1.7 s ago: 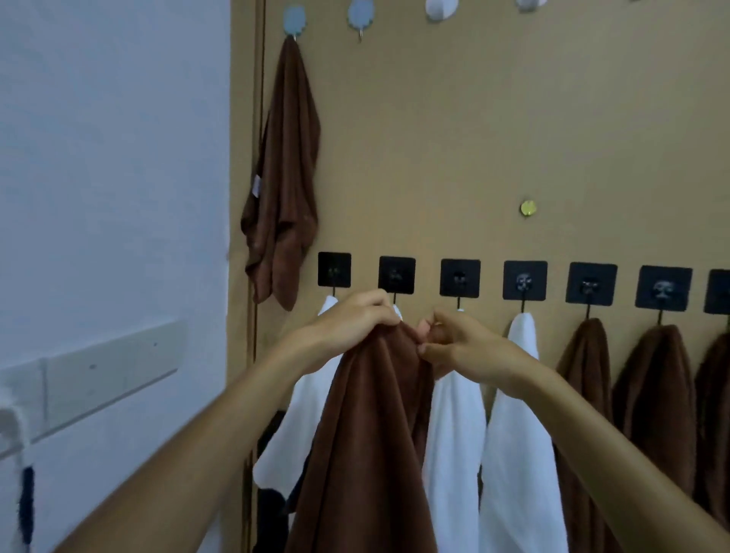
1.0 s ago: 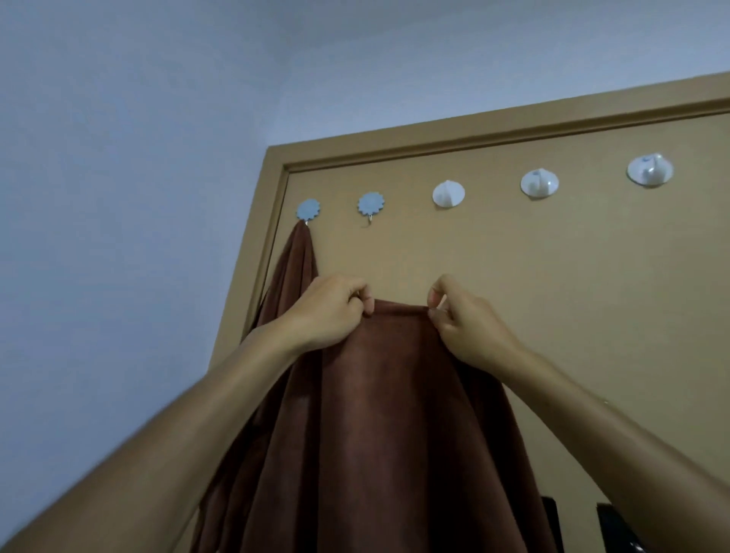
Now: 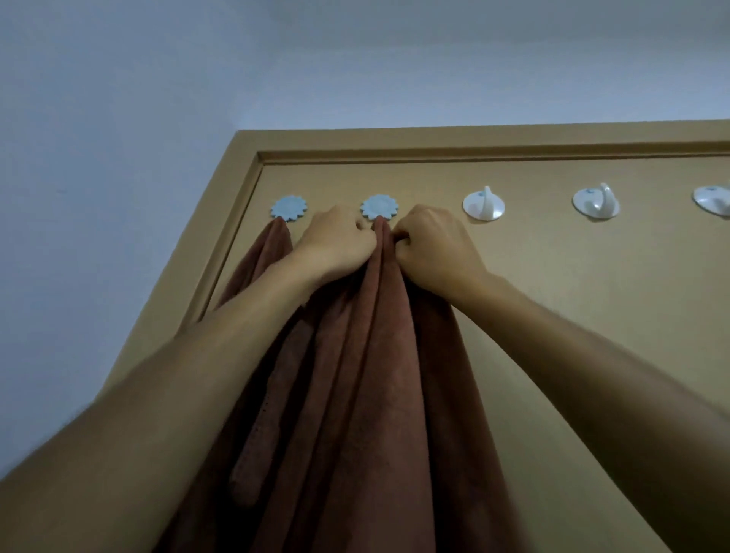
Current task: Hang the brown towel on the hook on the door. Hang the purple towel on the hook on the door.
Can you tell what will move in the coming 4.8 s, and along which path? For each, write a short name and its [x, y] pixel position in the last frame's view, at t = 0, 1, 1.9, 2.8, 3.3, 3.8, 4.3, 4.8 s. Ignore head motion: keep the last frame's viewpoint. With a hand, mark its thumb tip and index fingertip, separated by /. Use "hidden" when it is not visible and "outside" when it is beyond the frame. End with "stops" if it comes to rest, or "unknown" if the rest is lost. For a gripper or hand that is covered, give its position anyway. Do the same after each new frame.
brown towel: [371, 405] [389, 510] stops
left hand: [367, 225]/[365, 247] outside/[366, 434] unknown
right hand: [405, 236]/[413, 256] outside/[400, 473] unknown

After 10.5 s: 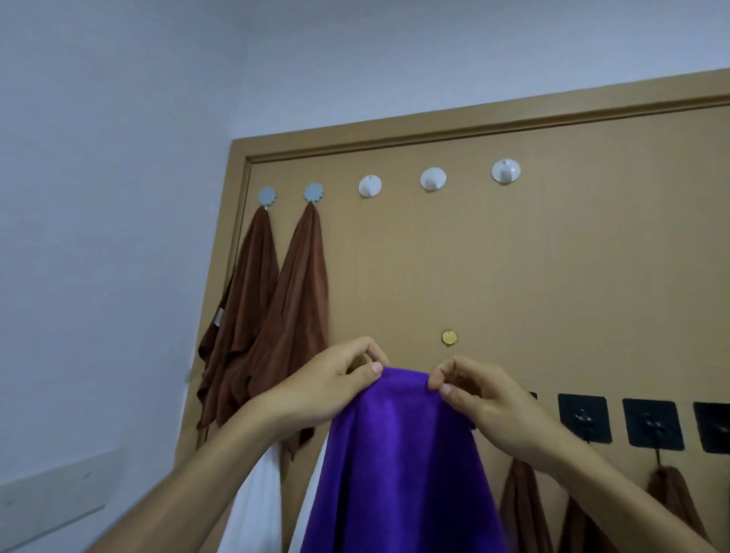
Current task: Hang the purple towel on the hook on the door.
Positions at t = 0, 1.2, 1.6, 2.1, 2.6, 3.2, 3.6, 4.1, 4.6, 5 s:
purple towel: [401, 468] [363, 286] [352, 299] [352, 310] stops
left hand: [383, 361]/[390, 376] [356, 186]/[358, 197] [360, 213]/[363, 193] [359, 324]/[360, 288] [411, 413]/[418, 403] outside unknown
right hand: [440, 381]/[428, 394] [383, 196]/[385, 198] [366, 222]/[370, 222] [370, 332]/[376, 299] [462, 424]/[459, 407] outside unknown

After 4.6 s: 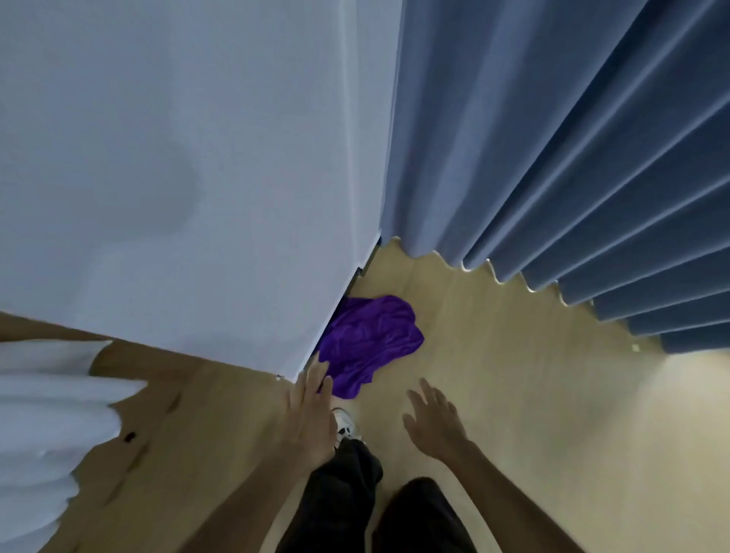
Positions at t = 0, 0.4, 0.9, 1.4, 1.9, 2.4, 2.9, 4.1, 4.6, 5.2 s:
purple towel: [365, 340] [365, 340] [365, 340] [370, 348] [415, 261] [329, 220] [31, 532] hidden hidden hidden
left hand: [332, 438]/[330, 388] [351, 365]/[348, 336] [367, 371]/[366, 354] [368, 364]/[367, 346] [392, 227]/[394, 222] [272, 134]/[290, 116] unknown
right hand: [405, 411]/[408, 387] [400, 368]/[402, 357] [389, 352]/[388, 348] [394, 342]/[389, 342] [421, 206]/[415, 200] [352, 157]/[346, 149] unknown

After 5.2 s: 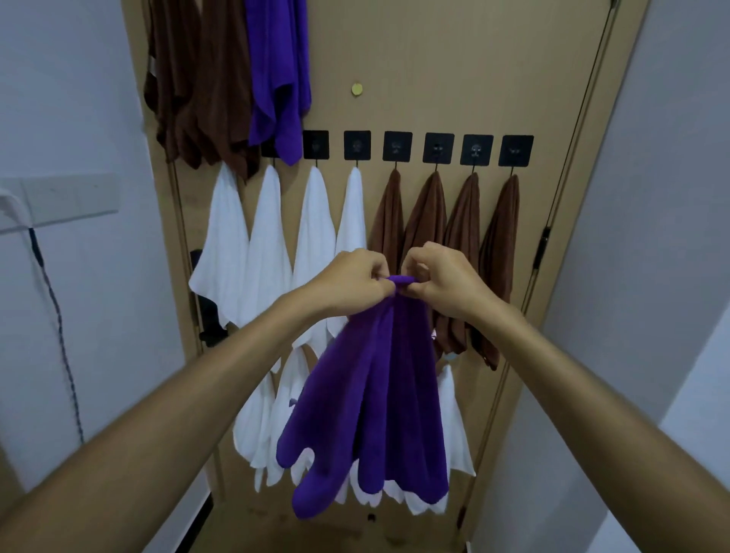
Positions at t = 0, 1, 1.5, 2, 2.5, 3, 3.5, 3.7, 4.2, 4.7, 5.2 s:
purple towel: [374, 399] [392, 414] [354, 406] [378, 277] [387, 129] [346, 74] [353, 26] [349, 27] [344, 53] stops
left hand: [391, 279]/[386, 290] [404, 285]/[413, 291] [383, 257]/[390, 268] [383, 209]/[385, 221] [376, 91]/[380, 92] outside outside outside outside [341, 87]/[338, 52] [349, 205]/[357, 193]
right hand: [402, 286]/[407, 281] [425, 267]/[407, 255] [399, 277]/[394, 281] [398, 226]/[393, 229] [407, 109]/[402, 110] outside outside outside outside [358, 91]/[359, 60] [382, 202]/[378, 210]

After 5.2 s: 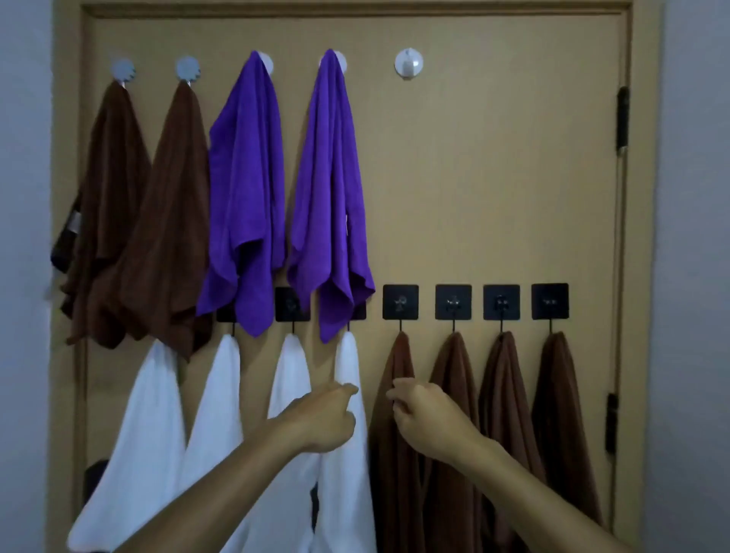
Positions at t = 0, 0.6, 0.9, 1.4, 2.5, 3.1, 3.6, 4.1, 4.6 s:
left hand: [347, 408]/[357, 380] outside unknown
right hand: [399, 401]/[392, 408] outside unknown

